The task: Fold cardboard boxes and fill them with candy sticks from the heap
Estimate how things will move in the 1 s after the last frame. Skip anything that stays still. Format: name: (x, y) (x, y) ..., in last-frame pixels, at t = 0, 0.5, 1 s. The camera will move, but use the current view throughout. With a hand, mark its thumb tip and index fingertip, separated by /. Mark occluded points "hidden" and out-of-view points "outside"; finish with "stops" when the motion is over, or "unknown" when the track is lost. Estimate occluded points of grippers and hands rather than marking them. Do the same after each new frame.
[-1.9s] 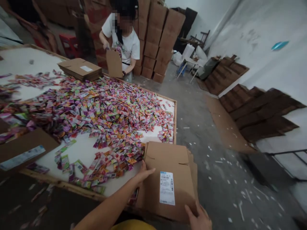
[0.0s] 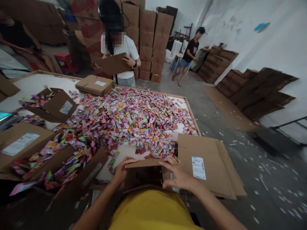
left hand: (132, 166)/(136, 163) (130, 176)/(139, 165) (134, 190)/(136, 163)
right hand: (162, 191)/(158, 162) (162, 171)/(159, 162) (153, 180)/(152, 179)

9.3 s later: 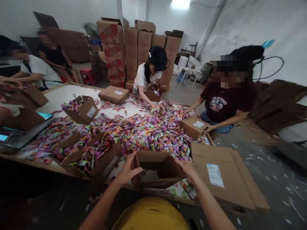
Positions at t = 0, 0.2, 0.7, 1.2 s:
left hand: (140, 165)/(136, 151) (146, 166)/(140, 151) (142, 166)/(145, 163) (154, 176)/(154, 170)

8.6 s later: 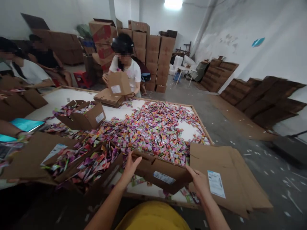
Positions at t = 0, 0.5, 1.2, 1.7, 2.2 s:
small cardboard box with label: (161, 172) (155, 175) (157, 174) (155, 182) (158, 181)
left hand: (140, 157)/(135, 151) (133, 157)/(128, 156) (147, 172)/(145, 155) (141, 174)/(143, 169) (141, 182)/(147, 168)
right hand: (185, 165)/(184, 168) (178, 167)/(177, 172) (173, 173)/(175, 167) (166, 189)/(163, 174) (171, 174)/(172, 158)

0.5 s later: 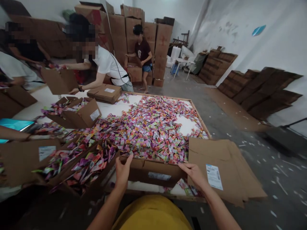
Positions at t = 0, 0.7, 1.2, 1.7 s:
small cardboard box with label: (154, 172) (157, 172) (156, 180) (158, 178)
left hand: (132, 155)/(127, 154) (147, 170)/(144, 153) (140, 172)/(143, 167) (141, 179)/(146, 166)
right hand: (179, 164)/(177, 168) (173, 169)/(175, 163) (166, 187)/(163, 172) (171, 171)/(172, 154)

